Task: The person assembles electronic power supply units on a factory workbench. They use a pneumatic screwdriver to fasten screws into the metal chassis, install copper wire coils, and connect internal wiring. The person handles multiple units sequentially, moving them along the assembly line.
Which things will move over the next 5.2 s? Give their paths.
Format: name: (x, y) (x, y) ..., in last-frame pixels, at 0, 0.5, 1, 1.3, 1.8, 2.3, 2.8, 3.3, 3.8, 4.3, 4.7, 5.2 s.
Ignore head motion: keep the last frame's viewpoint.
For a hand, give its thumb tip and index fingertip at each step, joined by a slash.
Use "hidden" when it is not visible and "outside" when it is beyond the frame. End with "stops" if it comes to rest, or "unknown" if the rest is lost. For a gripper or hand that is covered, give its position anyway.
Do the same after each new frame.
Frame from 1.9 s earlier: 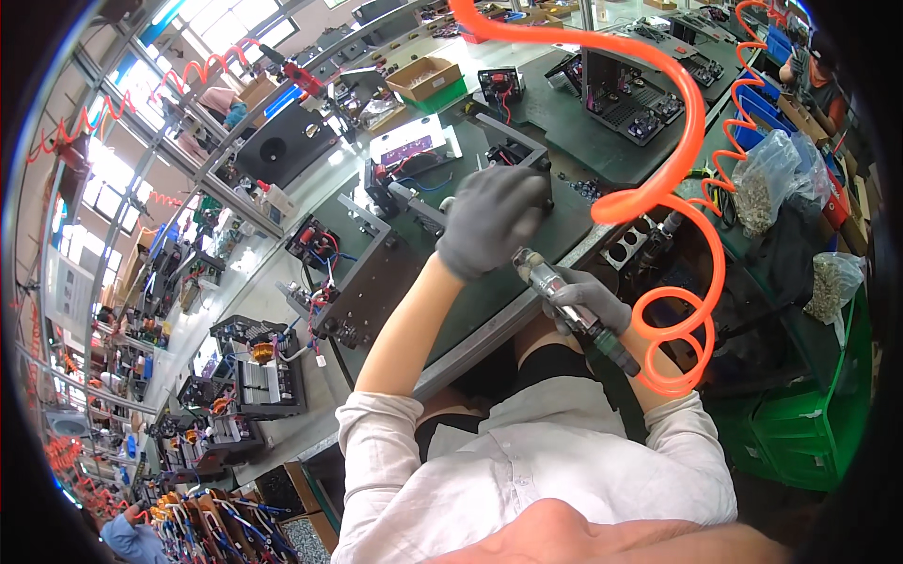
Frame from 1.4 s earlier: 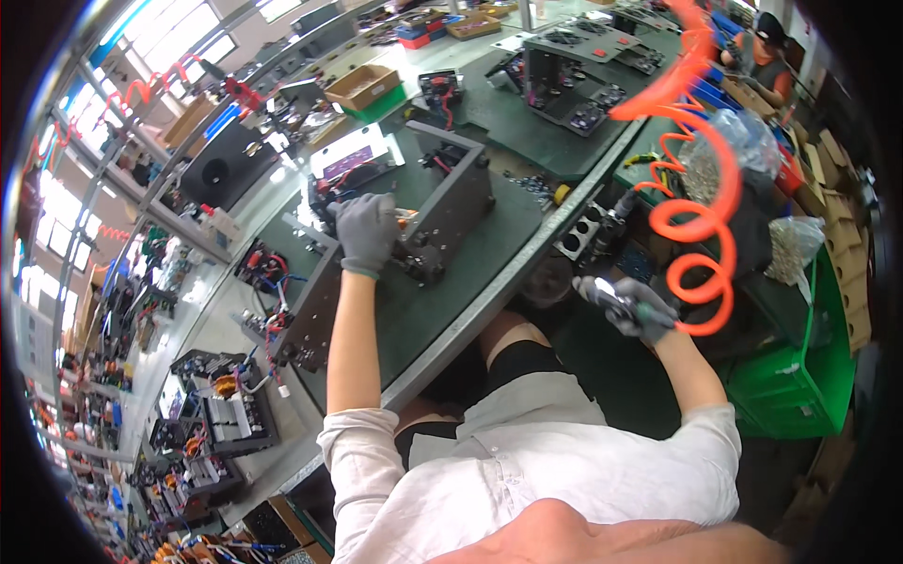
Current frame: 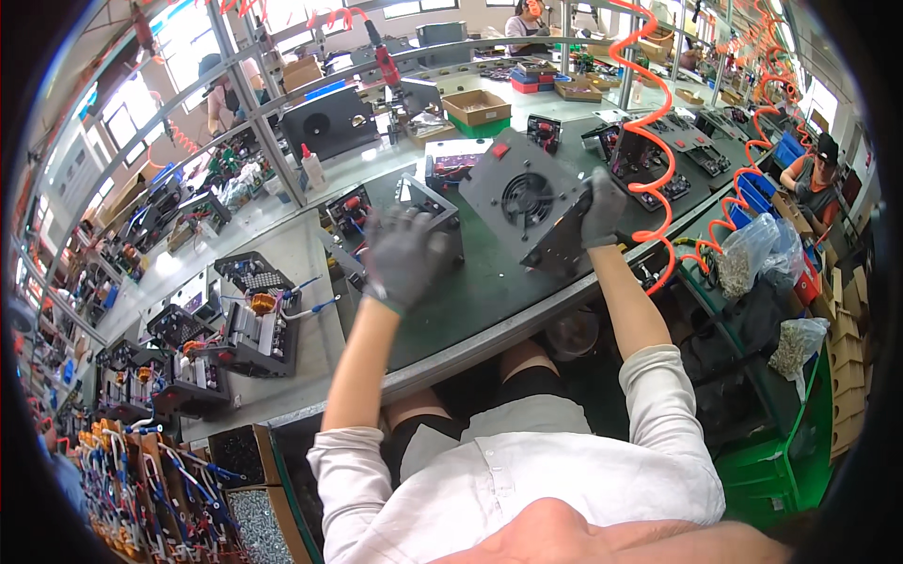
dark gray power supply chassis: (533, 202) (544, 226) stops
dark gray power supply chassis: (409, 240) (413, 263) (408, 264) (414, 260) (433, 286) (417, 295) (426, 288) (426, 288) (412, 297) (448, 299) (424, 297) (420, 290)
heatsink and circuit board module: (348, 214) (348, 214) (348, 214) (348, 214) (348, 214) (348, 214) (320, 197) (329, 236) (331, 204) (434, 284) (422, 277) (407, 279)
left hand: (436, 239)/(425, 225) (382, 257)/(380, 268) (362, 333)/(349, 323) (339, 309)/(319, 293) (387, 296)/(393, 300) (390, 292)/(392, 293) (309, 285)/(334, 266) (285, 261)/(311, 239) (325, 207)/(316, 205) (431, 303)/(408, 279) (428, 284)/(417, 285) (419, 315)/(396, 289)
right hand: (596, 174)/(586, 195) (483, 255)/(490, 243) (457, 228)/(441, 224) (417, 298)/(423, 274) (373, 204)/(369, 191) (392, 225)/(395, 221) (283, 109)/(307, 127) (362, 148)/(362, 169) (433, 254)/(428, 239) (477, 285)/(476, 260) (441, 260)/(433, 234) (414, 168)/(418, 152)

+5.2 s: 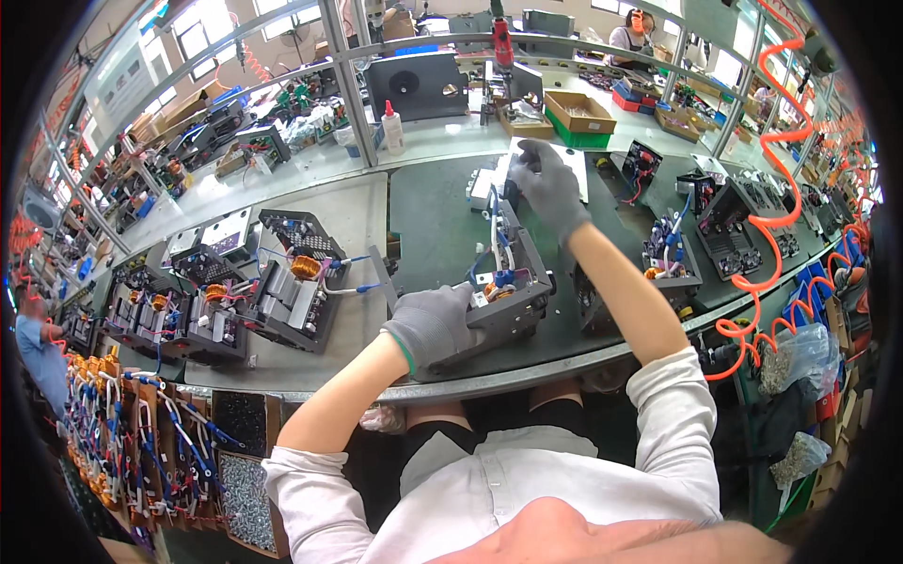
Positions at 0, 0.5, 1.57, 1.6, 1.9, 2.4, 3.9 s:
dark gray power supply chassis: (657, 278) (657, 278) (657, 278) (657, 278) (657, 278) (657, 278) (625, 286)
dark gray power supply chassis: (487, 306) (491, 287) (478, 299) stops
heatsink and circuit board module: (487, 188) (495, 188) (415, 240) (412, 239) (423, 238) (437, 252) (453, 62)
left hand: (480, 335)/(461, 298) (489, 324)/(469, 295) (411, 291)/(338, 259) (410, 291)/(336, 259) (416, 283)/(360, 253) (425, 291)/(427, 268) (478, 55)/(457, 51)
right hand: (514, 170)/(521, 152) (531, 187)/(534, 169) (462, 201)/(435, 144) (465, 204)/(434, 138) (468, 256)/(448, 136) (468, 275)/(472, 254) (653, 247)/(681, 221)

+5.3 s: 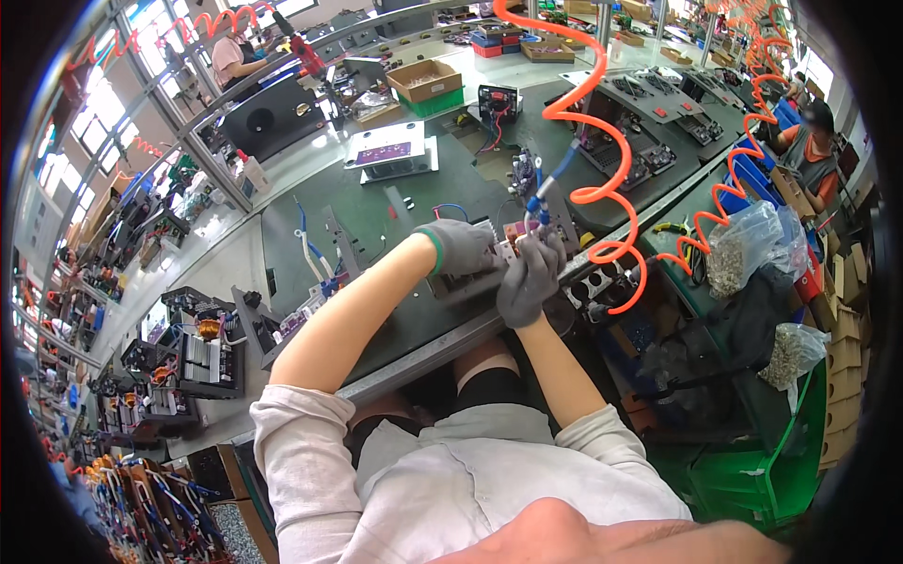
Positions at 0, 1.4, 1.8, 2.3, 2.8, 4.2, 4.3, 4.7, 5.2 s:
pneumatic screwdriver with orange hose: (598, 307) hidden hidden hidden (453, 361) (456, 369) (455, 368) (463, 374) (461, 373)
dark gray power supply chassis: (494, 261) (461, 200) stops
left hand: (494, 262)/(478, 242) (278, 354)/(246, 341) (240, 513)/(234, 510) (244, 535)/(236, 528) (220, 535)/(217, 527) (207, 530)/(206, 524) (206, 539)/(204, 531) (218, 464)/(202, 457) (222, 462)/(219, 459)
right hand: (517, 255)/(522, 237) (586, 317)/(585, 306) (544, 330)/(546, 320) (515, 344)/(510, 322) (475, 382)/(449, 352) (456, 384)/(437, 367) (454, 380)/(439, 368) stops

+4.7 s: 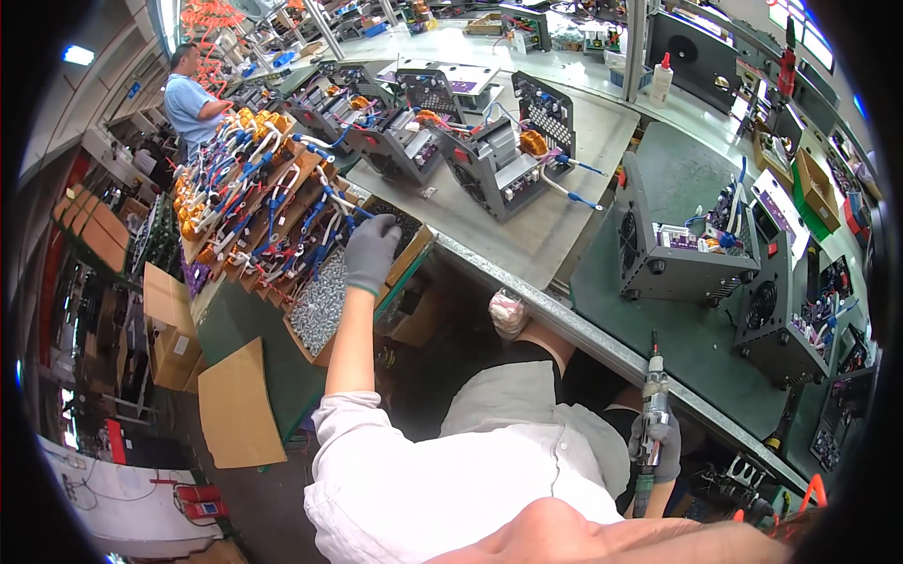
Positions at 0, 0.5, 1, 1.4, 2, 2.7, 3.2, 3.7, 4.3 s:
pneumatic screwdriver with orange hose: (652, 420) (651, 418) (651, 417) (645, 420) (644, 434) (686, 416) (684, 394) (686, 385) (652, 423)
left hand: (396, 230)/(387, 208) (395, 228)/(394, 223) (369, 220)/(365, 208) (471, 247)/(487, 251) (626, 305)/(641, 321) (707, 230)/(667, 224) (709, 243)/(660, 237) (698, 184)/(687, 193) (621, 271)/(638, 279)
right hand: (651, 428)/(647, 403) (649, 428)/(647, 402) (648, 429)/(647, 403) (643, 432)/(639, 397) (636, 465)/(629, 404) (676, 436)/(685, 383) (679, 406)/(683, 358) (687, 390)/(685, 348) (647, 450)/(639, 386)

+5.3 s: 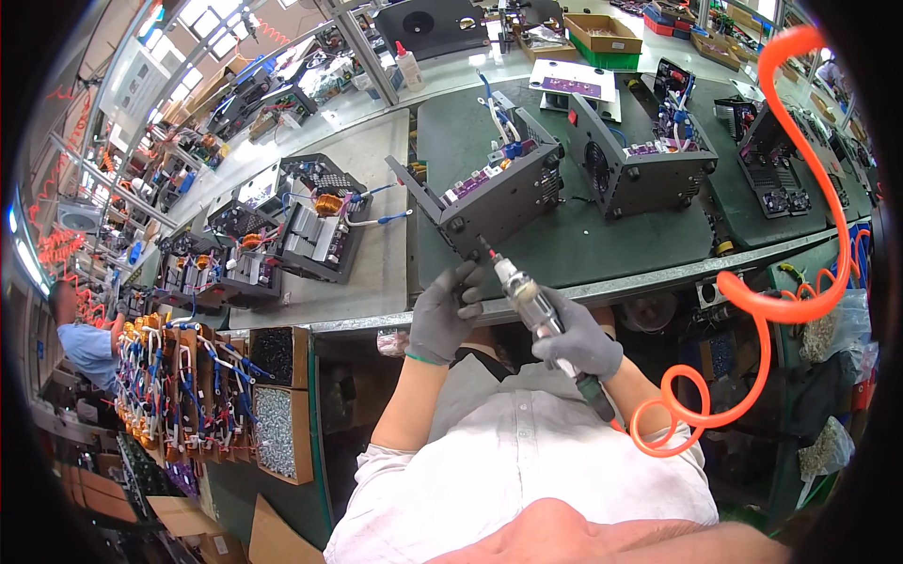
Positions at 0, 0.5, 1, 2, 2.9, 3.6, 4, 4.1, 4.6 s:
pneumatic screwdriver with orange hose: (547, 329) (532, 312) (553, 351) (571, 304) (562, 353) (544, 322) (542, 333) (547, 347) (599, 353)
left hand: (449, 264)/(473, 263) (440, 285)/(458, 281) (450, 260)/(466, 255) (463, 284)/(479, 279) (466, 271)/(485, 281) (439, 296)/(454, 292) (435, 288)/(453, 286) (442, 282)/(460, 285) (519, 254)/(534, 269)
right hand: (538, 352)/(524, 297) (525, 324)/(509, 287) (559, 374)/(525, 330) (559, 313)/(554, 273) (560, 373)/(534, 328) (530, 329)/(522, 290) (535, 347)/(517, 312) (545, 364)/(522, 325) (596, 379)/(574, 327)

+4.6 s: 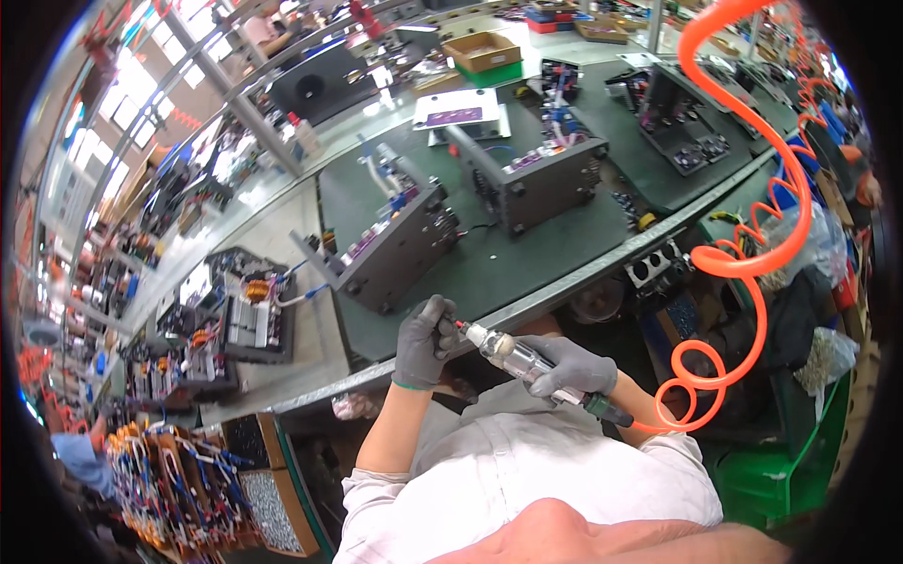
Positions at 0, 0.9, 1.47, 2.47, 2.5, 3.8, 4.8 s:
pneumatic screwdriver with orange hose: (533, 368) (612, 263) (617, 258) (615, 259) (616, 260) (617, 264) (610, 300)
left hand: (432, 297)/(451, 306) (483, 296)/(499, 300) (495, 267)/(512, 275) (537, 145)/(499, 158) (539, 142)/(502, 158) (554, 149)/(530, 165) (527, 241)/(540, 247)
right hand: (535, 394)/(504, 350) (610, 262)/(592, 232) (614, 251)/(595, 235) (617, 260)/(594, 239) (617, 261)/(594, 239) (618, 263)/(599, 243) (610, 296)/(590, 281)

